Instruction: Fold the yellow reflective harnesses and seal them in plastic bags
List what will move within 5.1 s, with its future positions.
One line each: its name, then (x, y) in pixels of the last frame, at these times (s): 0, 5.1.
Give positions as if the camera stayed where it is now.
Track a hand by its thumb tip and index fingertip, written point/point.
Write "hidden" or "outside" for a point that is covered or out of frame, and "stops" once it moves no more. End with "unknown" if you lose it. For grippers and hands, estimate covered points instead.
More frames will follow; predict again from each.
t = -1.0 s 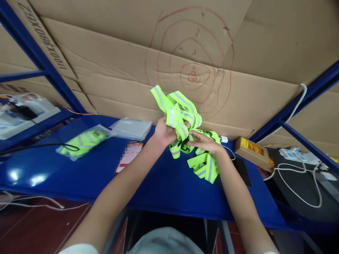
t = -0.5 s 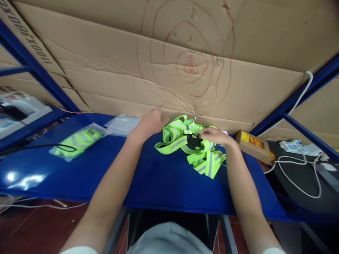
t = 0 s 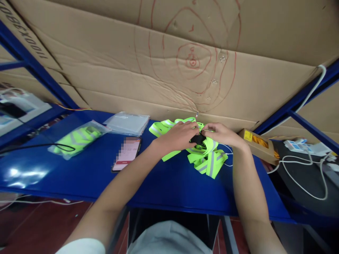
yellow reflective harness with black buckle: (177, 134) (184, 125)
left hand: (194, 144)/(199, 138) (95, 83)/(91, 78)

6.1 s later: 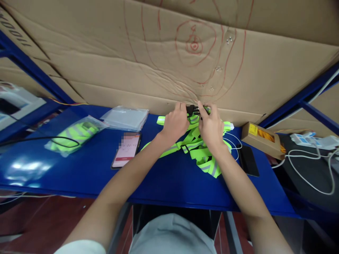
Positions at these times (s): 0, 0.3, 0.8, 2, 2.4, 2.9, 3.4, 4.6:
yellow reflective harness with black buckle: (190, 135) (190, 135) (190, 136) (201, 130) (201, 129) (193, 135) (199, 134) (206, 129)
left hand: (182, 117)/(186, 107) (181, 118)/(183, 110) (186, 118)/(189, 102) (214, 121)/(210, 103) (213, 125)/(214, 111) (208, 135)/(213, 120) (212, 149)/(216, 138) (211, 146)/(216, 146)
right hand: (204, 118)/(197, 101) (205, 118)/(200, 102) (192, 123)/(195, 98) (211, 111)/(209, 110) (208, 114)/(204, 110) (202, 128)/(210, 92) (211, 108)/(214, 114) (212, 106)/(211, 106)

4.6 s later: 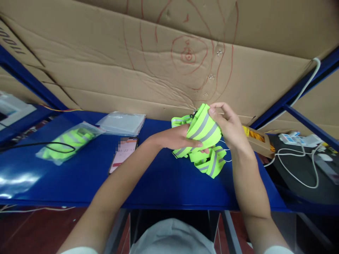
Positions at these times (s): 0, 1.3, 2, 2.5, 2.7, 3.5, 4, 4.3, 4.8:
yellow reflective harness with black buckle: (201, 131) (194, 131) (179, 136) (189, 126) (190, 122) (195, 124) (195, 136) (198, 136) (190, 139)
left hand: (206, 147)/(212, 147) (191, 148)/(196, 145) (195, 111)/(194, 119) (198, 110)/(195, 116) (197, 107)/(196, 113) (209, 126)/(205, 117) (206, 140)/(205, 129) (204, 148)/(207, 137) (198, 148)/(202, 140)
right hand: (207, 110)/(205, 111) (211, 122)/(200, 110) (195, 139)/(186, 111) (206, 109)/(198, 110) (206, 110)/(204, 116) (210, 112)/(207, 99) (205, 118)/(206, 123) (205, 116)/(202, 113) (199, 131)/(189, 111)

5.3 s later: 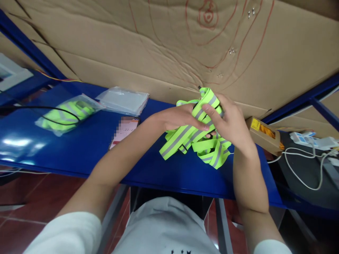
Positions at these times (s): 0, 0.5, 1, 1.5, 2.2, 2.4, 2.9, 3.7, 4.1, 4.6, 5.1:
yellow reflective harness with black buckle: (197, 121) (204, 118) (196, 125) (208, 123) (198, 128) (205, 123) (202, 121) (194, 123) (204, 115) (213, 112) (211, 115)
left hand: (213, 131)/(216, 123) (199, 138)/(203, 124) (208, 129)/(207, 118) (204, 148)/(213, 146) (209, 138)/(214, 131) (208, 143)/(219, 137) (203, 139)/(211, 134) (204, 128)/(208, 123) (203, 135)/(209, 125) (214, 136)/(216, 132) (214, 134)/(216, 131)
right hand: (203, 106)/(202, 96) (226, 93)/(211, 107) (205, 101)/(196, 105) (220, 94)/(216, 103) (196, 114)/(199, 101) (213, 96)/(213, 101) (218, 90)/(218, 96) (195, 113)/(198, 97) (205, 99)/(209, 97) (216, 94)/(218, 102) (224, 88)/(211, 101)

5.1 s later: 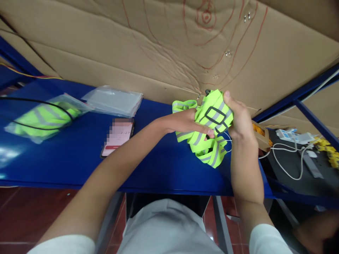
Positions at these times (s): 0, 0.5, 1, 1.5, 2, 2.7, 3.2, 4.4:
yellow reflective harness with black buckle: (211, 117) (205, 114) (201, 115) (199, 111) (195, 131) (210, 129) (202, 131) (198, 139)
left hand: (215, 135)/(216, 132) (217, 127)/(217, 126) (210, 130)/(209, 133) (209, 121)/(195, 118) (203, 143)/(190, 123) (97, 98)/(92, 96) (136, 102)/(132, 102) (182, 119)/(189, 113)
right hand: (224, 90)/(210, 103) (222, 100)/(211, 96) (195, 116)/(198, 98) (204, 100)/(199, 104) (200, 133)/(195, 126) (212, 131)/(209, 127) (202, 133)/(203, 127) (193, 139)/(196, 131)

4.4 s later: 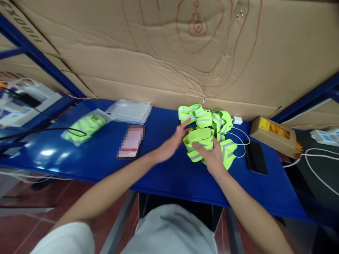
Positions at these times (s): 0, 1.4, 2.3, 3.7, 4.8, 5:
yellow reflective harness with black buckle: (199, 143) (195, 148) (201, 146) (190, 152) (171, 143) (171, 147)
clear plastic bag: hidden (165, 132) (172, 139) (161, 145) (173, 143) (177, 150)
left hand: (178, 123)/(190, 117) (180, 143)/(181, 143) (186, 154)/(189, 124) (189, 164)/(194, 134) (197, 158)/(209, 132) (200, 170)/(207, 125)
right hand: (193, 143)/(198, 135) (188, 152)/(189, 143) (194, 149)/(200, 137) (190, 155)/(193, 142) (190, 147)/(188, 151) (191, 158)/(183, 153)

